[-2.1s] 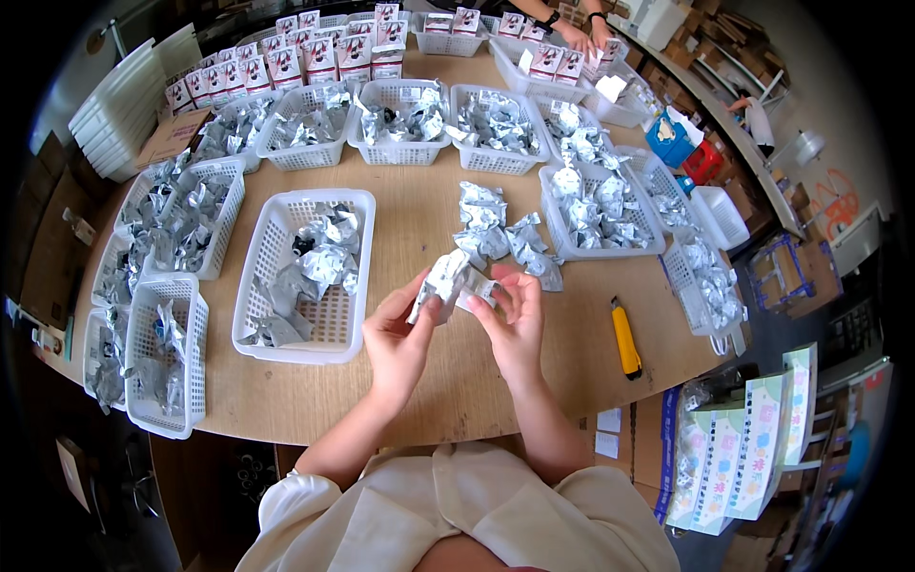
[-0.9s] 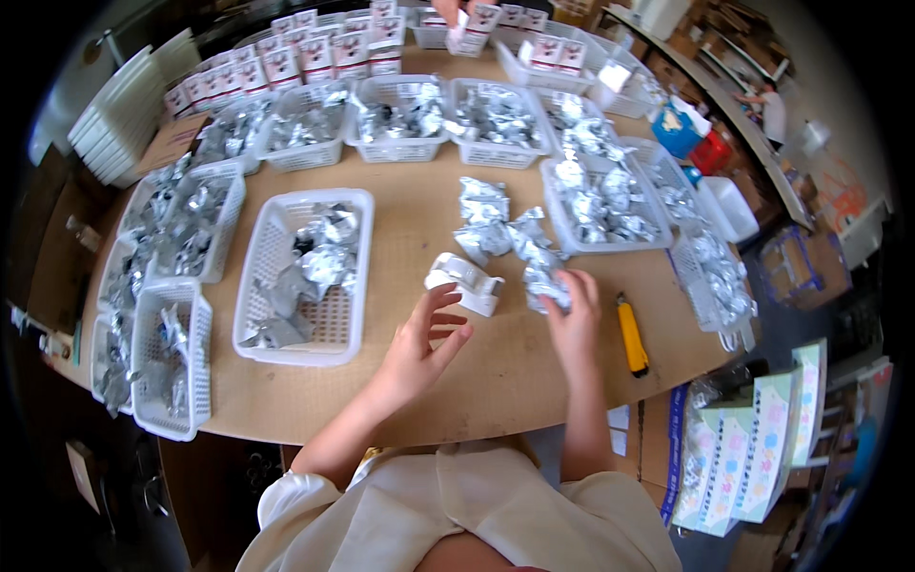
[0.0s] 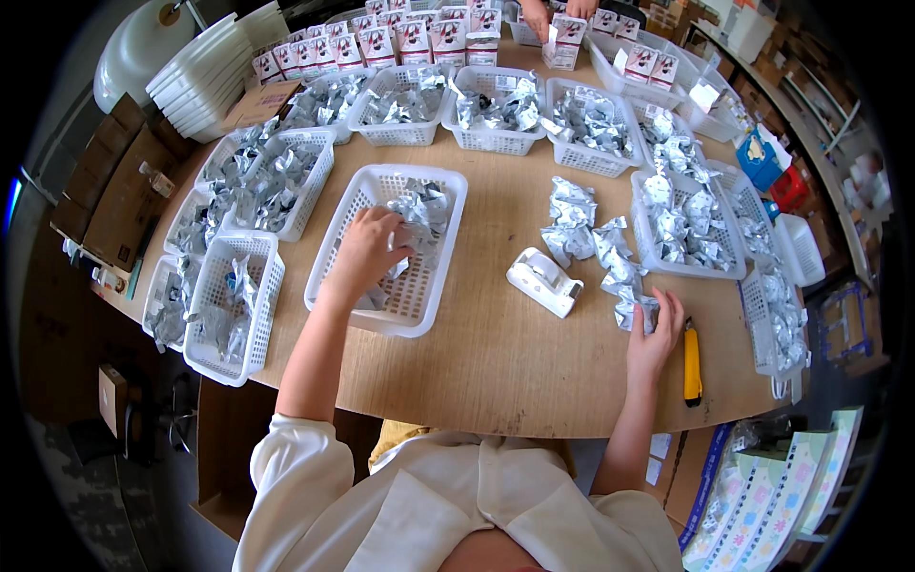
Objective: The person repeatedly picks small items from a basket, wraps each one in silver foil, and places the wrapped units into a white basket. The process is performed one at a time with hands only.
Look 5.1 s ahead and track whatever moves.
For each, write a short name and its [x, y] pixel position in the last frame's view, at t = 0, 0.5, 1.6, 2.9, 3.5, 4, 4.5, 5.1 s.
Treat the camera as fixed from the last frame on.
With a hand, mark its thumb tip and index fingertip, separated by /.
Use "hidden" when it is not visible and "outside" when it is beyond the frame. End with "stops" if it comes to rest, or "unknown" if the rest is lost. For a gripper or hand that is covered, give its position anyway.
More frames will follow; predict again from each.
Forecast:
crumpled silver foil packet: [412, 239] [530, 304] [543, 330] [512, 324] [504, 329] [518, 318] [513, 332] [511, 336]
left hand: [407, 254]/[403, 223] [518, 328]/[498, 290] [509, 311]/[520, 309] [481, 309]/[494, 309] [477, 313]/[486, 310] [510, 349]/[517, 307] [496, 352]/[509, 333] [509, 370]/[512, 342]
right hand: [640, 307]/[656, 291] [512, 349]/[555, 294] [561, 330]/[572, 331] [502, 350]/[522, 329] [489, 358]/[514, 327] [528, 340]/[535, 318] [516, 357]/[529, 328] [532, 340]/[530, 335]

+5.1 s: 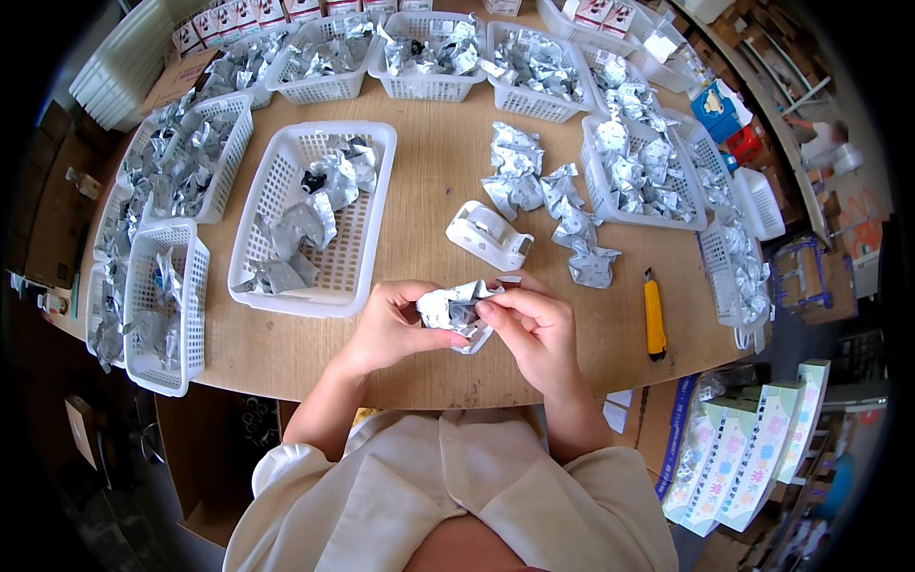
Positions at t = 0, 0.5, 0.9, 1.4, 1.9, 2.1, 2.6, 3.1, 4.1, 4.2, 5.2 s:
left hand: [459, 343]/[459, 311] [447, 339]/[456, 312] [449, 335]/[459, 304] [456, 322]/[453, 291] [455, 327]/[458, 299] [456, 331]/[463, 302] [463, 337]/[470, 301] [470, 352]/[479, 311] [451, 344]/[468, 306] [449, 344]/[466, 307] [463, 354]/[474, 292]
right hand: [482, 308]/[478, 302] [460, 342]/[476, 312] [460, 344]/[477, 317] [481, 312]/[489, 292] [504, 295]/[493, 285] [502, 293]/[491, 285] [492, 308]/[490, 298] [490, 331]/[499, 309] [467, 345]/[478, 297] [466, 348]/[475, 300] [480, 345]/[487, 328]

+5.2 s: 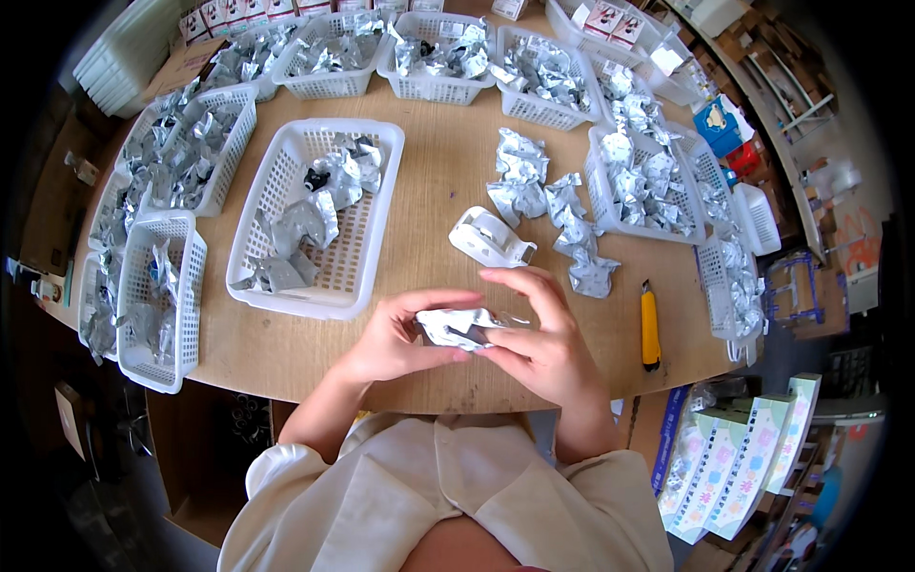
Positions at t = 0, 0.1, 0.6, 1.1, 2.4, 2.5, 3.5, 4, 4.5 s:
crumpled silver foil packet: [457, 327] [455, 315] [470, 308] [462, 317] [469, 293] [469, 303] [476, 325] [479, 325] [474, 276]
left hand: [465, 361]/[478, 299] [468, 348]/[473, 284] [463, 328]/[473, 297] [447, 302]/[459, 293] [448, 288]/[454, 276] [439, 285]/[449, 275] [441, 289]/[464, 283] [467, 309]/[480, 299] [462, 288]/[469, 261]
right hand: [482, 352]/[491, 335] [481, 346]/[493, 319] [479, 329]/[511, 294] [485, 307]/[484, 279] [505, 281]/[513, 282] [501, 278]/[510, 282] [512, 315]/[506, 302] [510, 315]/[505, 301] [499, 280]/[497, 248]

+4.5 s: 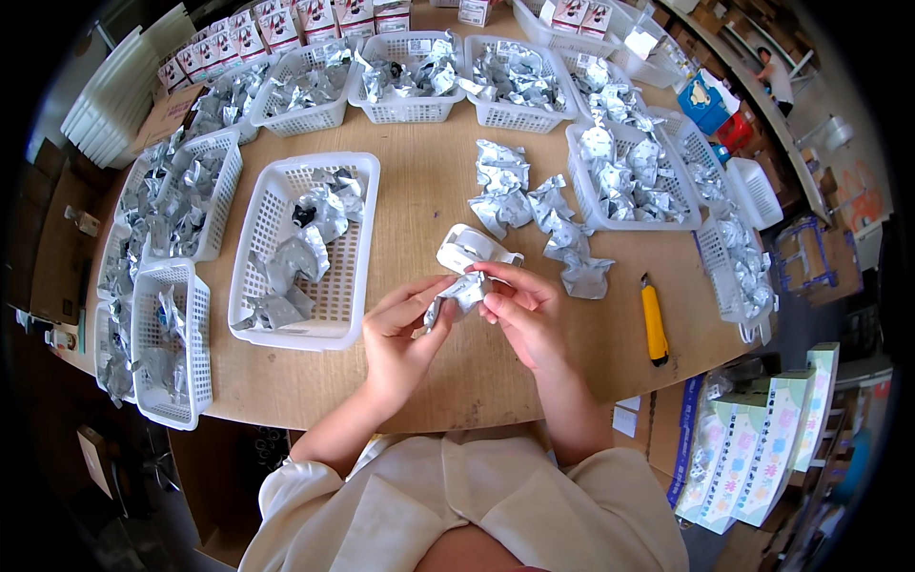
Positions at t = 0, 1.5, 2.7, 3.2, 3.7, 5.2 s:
crumpled silver foil packet: [459, 296] [456, 313] [468, 305] [472, 309] [469, 310] [470, 270]
left hand: [449, 308]/[452, 281] [449, 317]/[453, 289] [463, 307]/[437, 244] [469, 310]/[441, 243] [463, 312]/[442, 244] [456, 289]/[418, 233]
right hand: [484, 297]/[479, 264] [470, 287]/[469, 288] [516, 251]/[516, 249] [509, 247]/[510, 245] [525, 262]/[519, 262] [483, 294]/[494, 292]

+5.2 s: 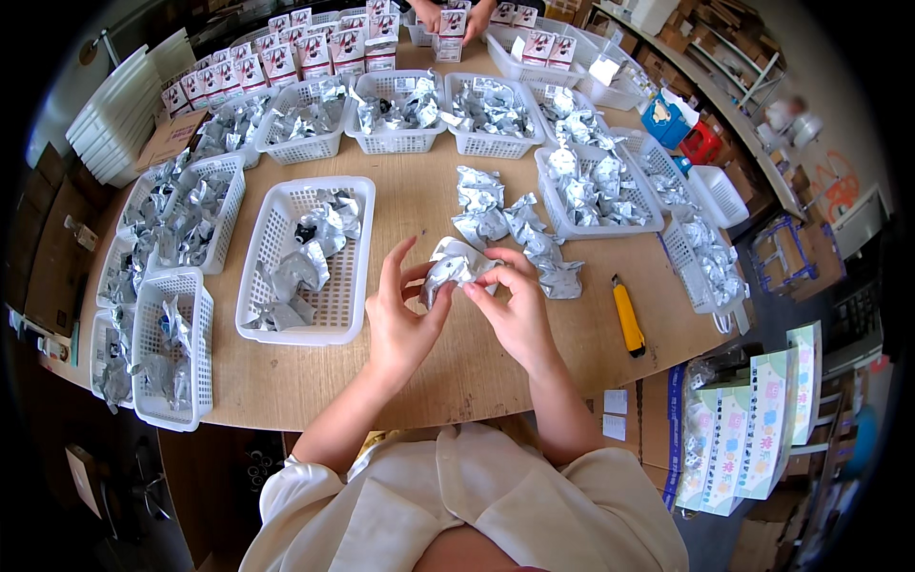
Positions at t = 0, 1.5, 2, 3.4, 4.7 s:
crumpled silver foil packet: [456, 270] [450, 278] [459, 289] [456, 294] [452, 313]
left hand: [445, 286]/[412, 238] [427, 276]/[431, 262] [437, 285]/[444, 271] [452, 290]/[451, 273] [453, 307]/[434, 258]
right hand: [468, 291]/[478, 290] [449, 275]/[475, 247] [464, 284]/[456, 259] [477, 275]/[470, 266] [504, 264]/[499, 257]

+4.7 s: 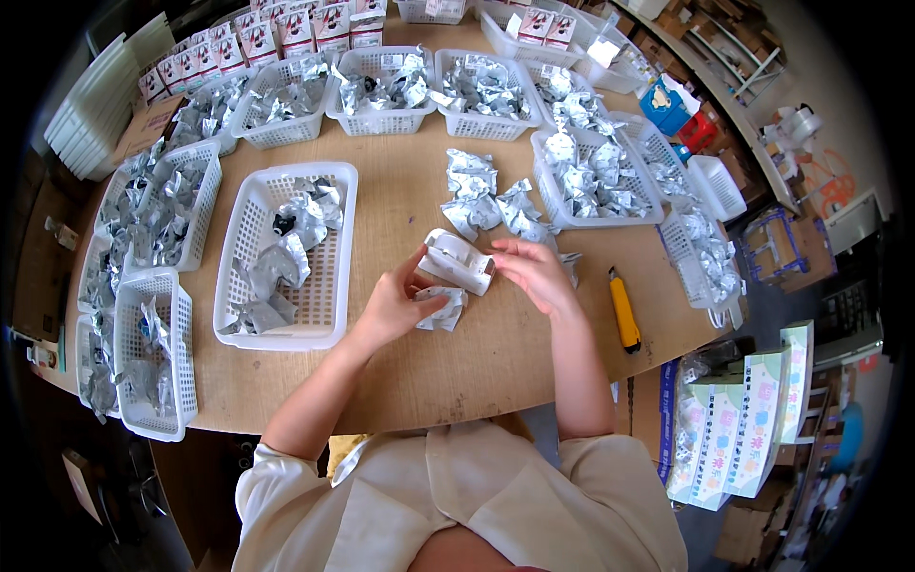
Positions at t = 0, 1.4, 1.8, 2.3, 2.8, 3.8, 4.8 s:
crumpled silver foil packet: [442, 307] [439, 278] [439, 278] [436, 272] [434, 271] [526, 284] [568, 302]
left hand: [443, 302]/[423, 248] [444, 287]/[416, 235] [444, 290]/[418, 243] [436, 284]/[408, 242] [435, 279]/[408, 242] [433, 293]/[438, 276] [270, 276]/[270, 251]
right hand: [497, 255]/[491, 247] [459, 281]/[462, 275] [456, 282]/[467, 266] [466, 274]/[483, 238] [461, 278]/[464, 275] [531, 290]/[554, 260] [578, 294]/[599, 278]

